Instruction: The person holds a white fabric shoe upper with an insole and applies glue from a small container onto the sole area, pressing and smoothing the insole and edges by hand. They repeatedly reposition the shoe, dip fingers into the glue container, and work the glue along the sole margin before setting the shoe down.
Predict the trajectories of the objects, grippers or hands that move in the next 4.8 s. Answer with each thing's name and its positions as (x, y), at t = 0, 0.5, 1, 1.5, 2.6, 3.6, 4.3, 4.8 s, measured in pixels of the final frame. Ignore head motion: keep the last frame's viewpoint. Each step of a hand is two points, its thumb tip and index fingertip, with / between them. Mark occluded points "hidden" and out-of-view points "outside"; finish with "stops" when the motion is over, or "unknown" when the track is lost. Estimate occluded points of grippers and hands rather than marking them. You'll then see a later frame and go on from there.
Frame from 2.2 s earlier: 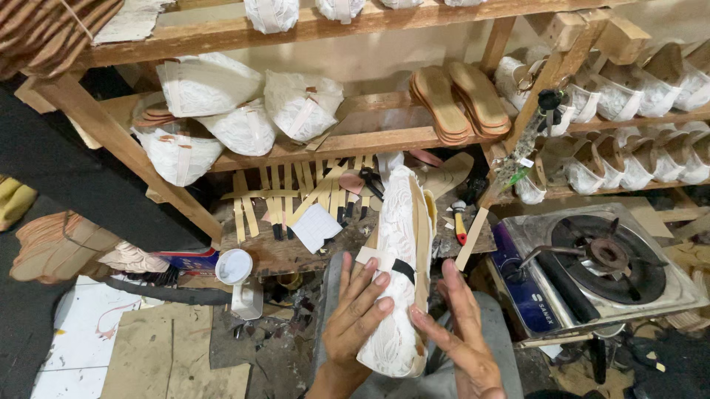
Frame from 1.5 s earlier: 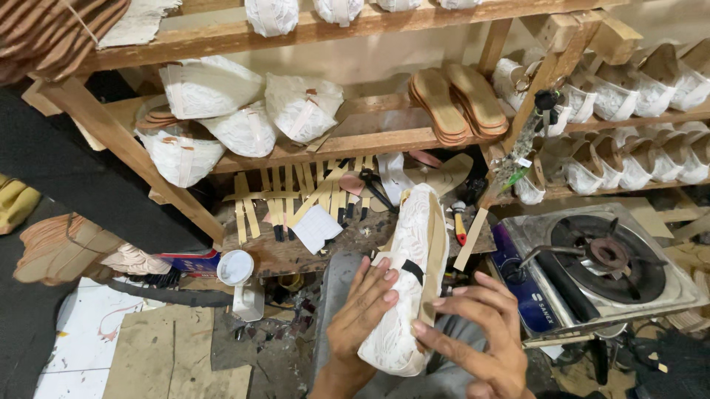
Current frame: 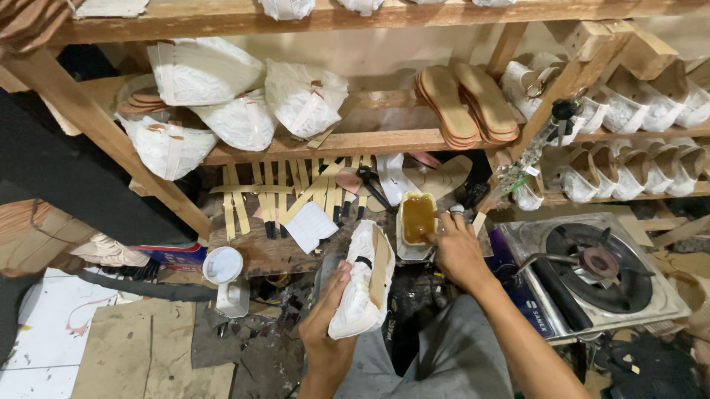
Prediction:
white lace shoe with tan insole: (364, 279) (379, 278) (404, 287) (409, 302) (417, 312) (424, 321) (426, 338) (430, 346)
left hand: (359, 307)/(346, 272) (381, 309)/(369, 275) (403, 326)/(397, 297) (404, 335)/(400, 307) (416, 349)/(408, 308) (423, 354)/(413, 311) (426, 362)/(421, 311) (434, 372)/(424, 310)
right hand: (444, 250)/(427, 237) (452, 252)/(436, 247) (493, 376)/(417, 311) (503, 380)/(425, 323) (506, 388)/(439, 343) (495, 392)/(439, 357) (493, 392)/(441, 354) (497, 389)/(443, 353)

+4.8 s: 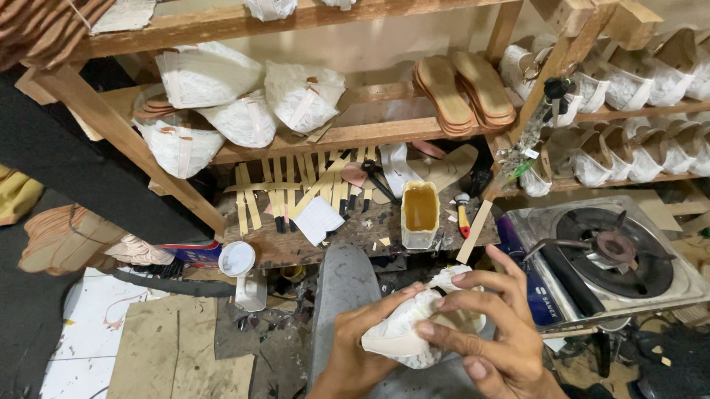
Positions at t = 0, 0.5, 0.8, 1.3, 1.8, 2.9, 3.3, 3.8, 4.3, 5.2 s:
white lace shoe with tan insole: (419, 321) (419, 326) (417, 329) (412, 330) (420, 327) (408, 297) (408, 300) (405, 302) (348, 296) (388, 318)
left hand: (424, 347)/(412, 288) (421, 351)/(416, 291) (423, 359)/(415, 291) (418, 362)/(417, 298) (422, 355)/(417, 294) (410, 331)/(401, 304) (398, 330)/(399, 311) (394, 327)/(398, 309) (299, 286)/(308, 262) (358, 301)/(377, 266)
right hand: (471, 352)/(426, 324) (467, 357)/(423, 321) (461, 363)/(425, 329) (447, 357)/(424, 331) (464, 360)/(429, 335) (463, 352)/(427, 333) (466, 343)/(431, 323) (457, 345)/(428, 326) (452, 234)/(435, 208) (424, 324)/(408, 272)

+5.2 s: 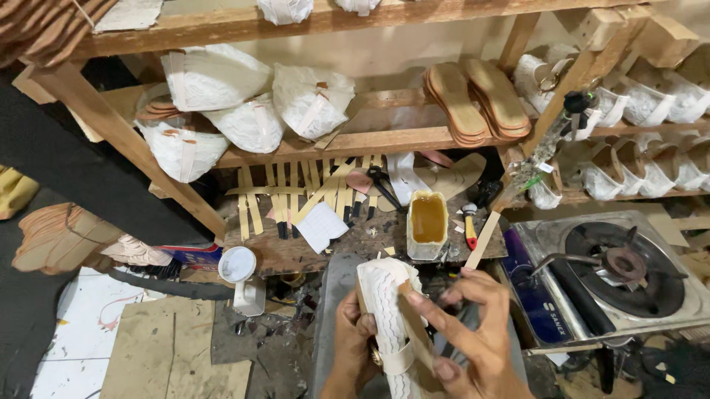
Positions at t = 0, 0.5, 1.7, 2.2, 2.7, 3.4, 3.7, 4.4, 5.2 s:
white lace shoe with tan insole: (397, 338) (402, 350) (412, 349) (410, 349) (398, 333) (383, 328) (390, 329) (394, 337) (396, 341)
left hand: (367, 321)/(385, 281) (373, 331)/(390, 288) (383, 318)/(406, 290) (383, 319)/(406, 292) (355, 305)/(379, 291) (351, 309)/(368, 275) (362, 316)/(359, 276) (363, 319)/(368, 282) (365, 315)/(378, 284)
right hand: (441, 353)/(423, 295) (439, 361)/(418, 293) (441, 330)/(423, 288) (439, 338)/(416, 302) (465, 244)/(452, 217) (459, 248)/(442, 242) (431, 327)/(421, 270) (436, 324)/(415, 277) (429, 335)/(411, 294)

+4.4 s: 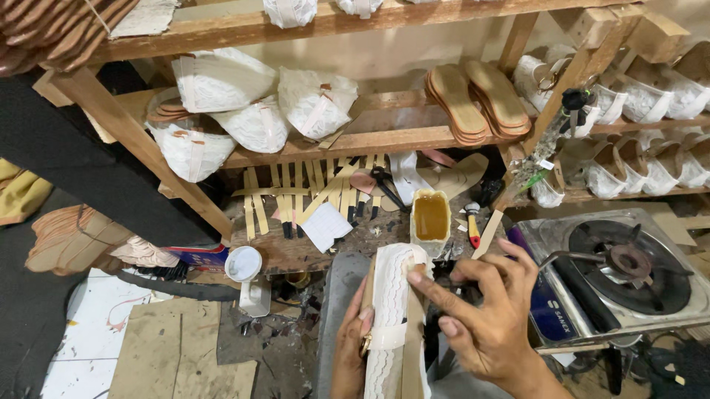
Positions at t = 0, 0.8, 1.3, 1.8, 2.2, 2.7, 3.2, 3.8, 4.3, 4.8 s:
white lace shoe with tan insole: (397, 330) (399, 335) (386, 328) (371, 324) (392, 319) (400, 322) stops
left hand: (367, 312)/(371, 278) (368, 308)/(382, 279) (347, 299)/(399, 295) (333, 310)/(374, 297) (356, 311)/(373, 282) (366, 318)/(377, 287) (361, 320)/(376, 286) (368, 312)/(379, 283) stops
right hand: (437, 312)/(416, 268) (431, 323)/(412, 284) (469, 249)/(449, 230) (452, 245)/(434, 230) (446, 291)/(432, 256) (449, 319)/(428, 270) (443, 328)/(420, 286) (442, 336)/(419, 293) (432, 349)/(414, 311) (430, 351)/(412, 316)

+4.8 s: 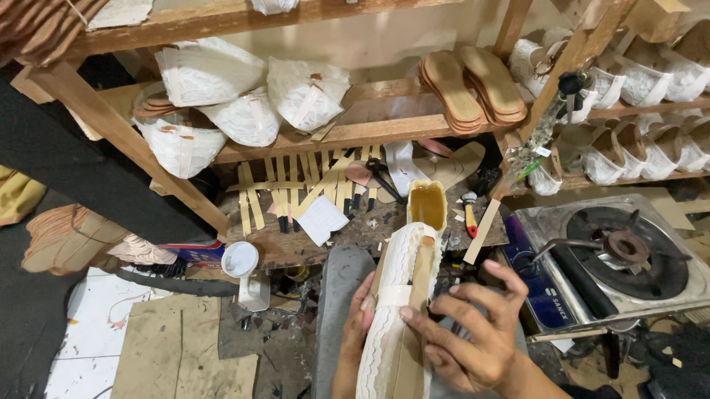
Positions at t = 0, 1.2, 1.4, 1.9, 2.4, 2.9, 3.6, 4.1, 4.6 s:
white lace shoe with tan insole: (399, 314) (399, 317) (399, 318) (388, 314) (379, 310) (399, 296) (415, 289) (417, 286) (433, 292)
left hand: (362, 303)/(377, 275) (357, 307)/(374, 276) (359, 310)/(377, 278) (346, 304)/(389, 291) (344, 302)/(358, 280) (368, 277)/(373, 251) (386, 275)/(386, 243) (389, 275)/(391, 244) (403, 281)/(406, 250)
right hand: (424, 343)/(406, 309) (424, 345)/(407, 312) (431, 332)/(412, 301) (463, 240)/(444, 231) (445, 227)/(428, 218) (439, 295)/(413, 258) (485, 297)/(424, 244) (449, 291)/(423, 252) (483, 295)/(442, 265)

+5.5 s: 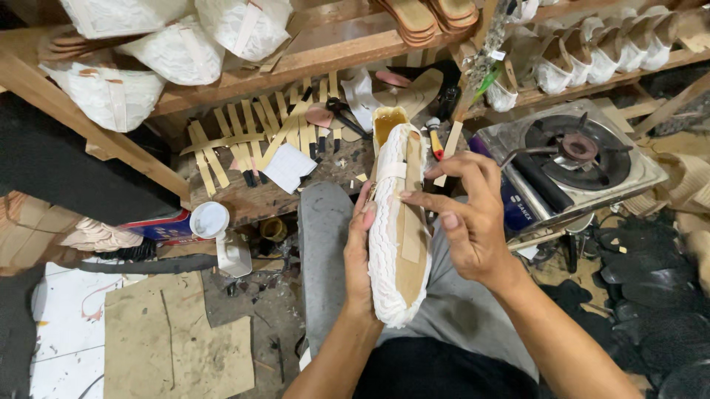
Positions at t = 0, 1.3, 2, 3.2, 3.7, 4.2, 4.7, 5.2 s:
white lace shoe with tan insole: (398, 225) (390, 214) (388, 217) (391, 182) (396, 174) (397, 171) (397, 180) (372, 193)
left hand: (367, 209)/(376, 179) (360, 196)/(367, 173) (359, 200)/(367, 179) (54, 237)/outside unknown
right hand: (443, 212)/(408, 193) (423, 214)/(387, 196) (406, 234)/(385, 207) (420, 223)/(443, 156) (427, 223)/(451, 153) (427, 221)/(454, 152) (420, 220)/(450, 161) (404, 218)/(441, 157)

